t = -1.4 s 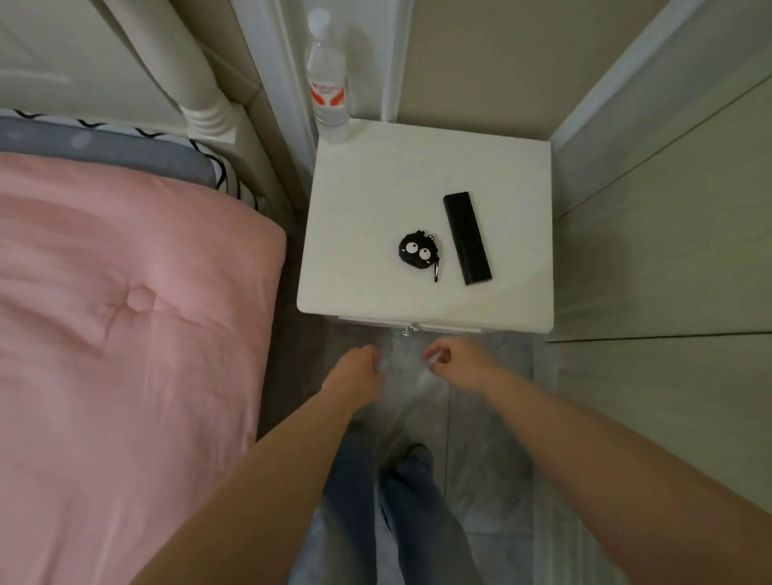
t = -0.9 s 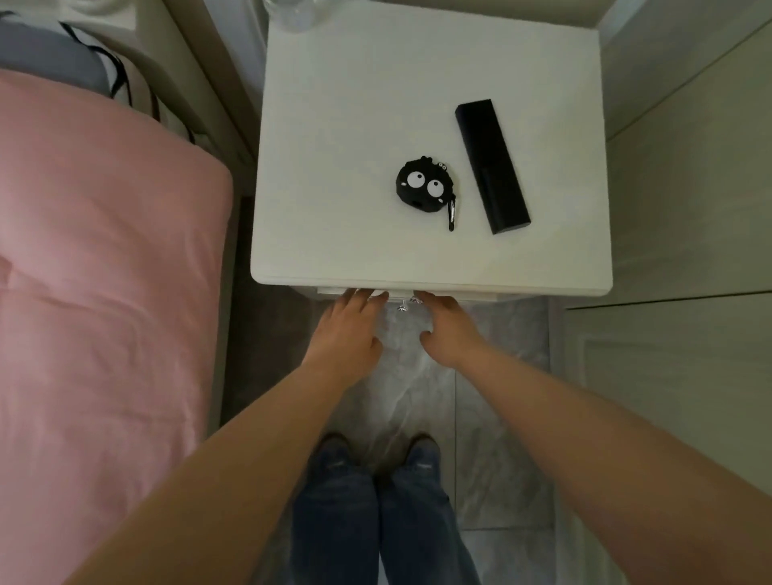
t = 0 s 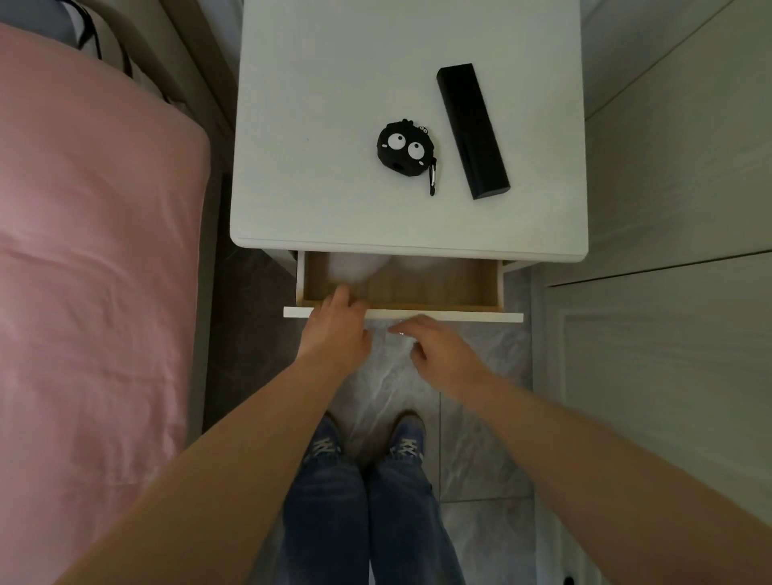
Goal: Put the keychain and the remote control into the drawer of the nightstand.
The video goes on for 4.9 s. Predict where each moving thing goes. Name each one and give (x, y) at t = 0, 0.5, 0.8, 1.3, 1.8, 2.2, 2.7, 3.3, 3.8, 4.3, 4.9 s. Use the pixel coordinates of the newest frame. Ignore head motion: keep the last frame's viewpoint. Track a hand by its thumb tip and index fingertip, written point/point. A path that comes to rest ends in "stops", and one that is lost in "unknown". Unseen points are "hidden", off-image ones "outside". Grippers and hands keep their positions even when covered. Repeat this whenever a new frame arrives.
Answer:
wooden drawer with white front: (402, 293) (402, 317) (400, 329) stops
black cartoon keychain with white eyes: (405, 148) (405, 148) (405, 148) (405, 148) (405, 148) (405, 148) (410, 152) (408, 170) (346, 342) (358, 351) (352, 353)
black remote control: (473, 130) (473, 130) (473, 130) (473, 130) (473, 130) (472, 130) (469, 133) (473, 162) (457, 312) (427, 342) (424, 357)
left hand: (364, 325)/(365, 304) (364, 377)/(366, 368) (362, 404)/(367, 394) (366, 435)/(361, 434) (409, 264)/(402, 247) (369, 203)/(386, 170) (384, 167)/(414, 105) (399, 185)/(403, 140) (351, 364)/(351, 319) (339, 365)/(355, 329) (335, 360)/(351, 327)
right hand: (416, 348)/(392, 324) (445, 388)/(434, 352) (449, 404)/(431, 378) (465, 395)/(446, 358) (467, 233)/(466, 215) (471, 178)/(504, 134) (470, 165)/(503, 104) (475, 174)/(505, 143) (455, 357)/(457, 283) (452, 363)/(432, 326) (449, 361)/(421, 333)

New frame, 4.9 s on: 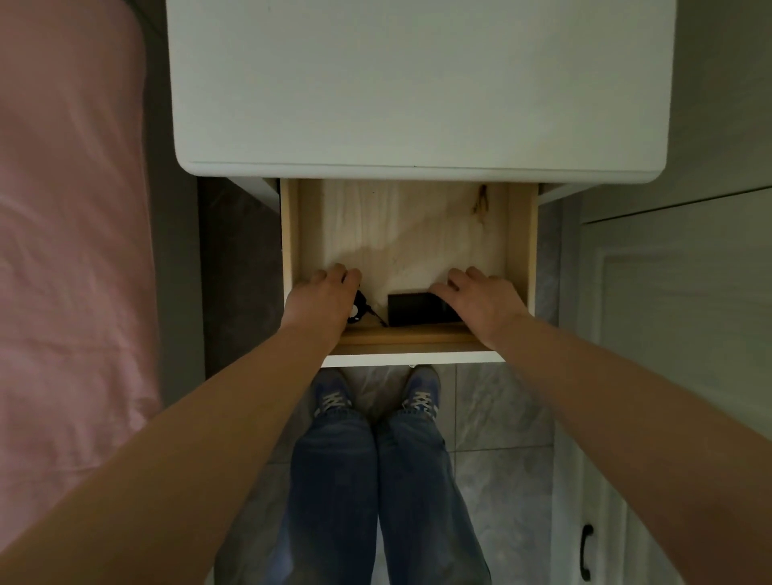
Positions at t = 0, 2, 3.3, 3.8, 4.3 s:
wooden drawer with white front: (409, 277) (414, 269) (417, 189) (409, 183) (402, 189)
black cartoon keychain with white eyes: (355, 306) (339, 297) hidden hidden hidden
left hand: (334, 315)/(352, 277) (367, 339)/(368, 346) (378, 153)/(371, 185) (370, 148)/(357, 167) (368, 176)/(315, 180)
right hand: (468, 314)/(435, 282) (455, 355)/(470, 352) (462, 153)/(449, 178) (464, 155)/(454, 167) (425, 207)/(422, 209)

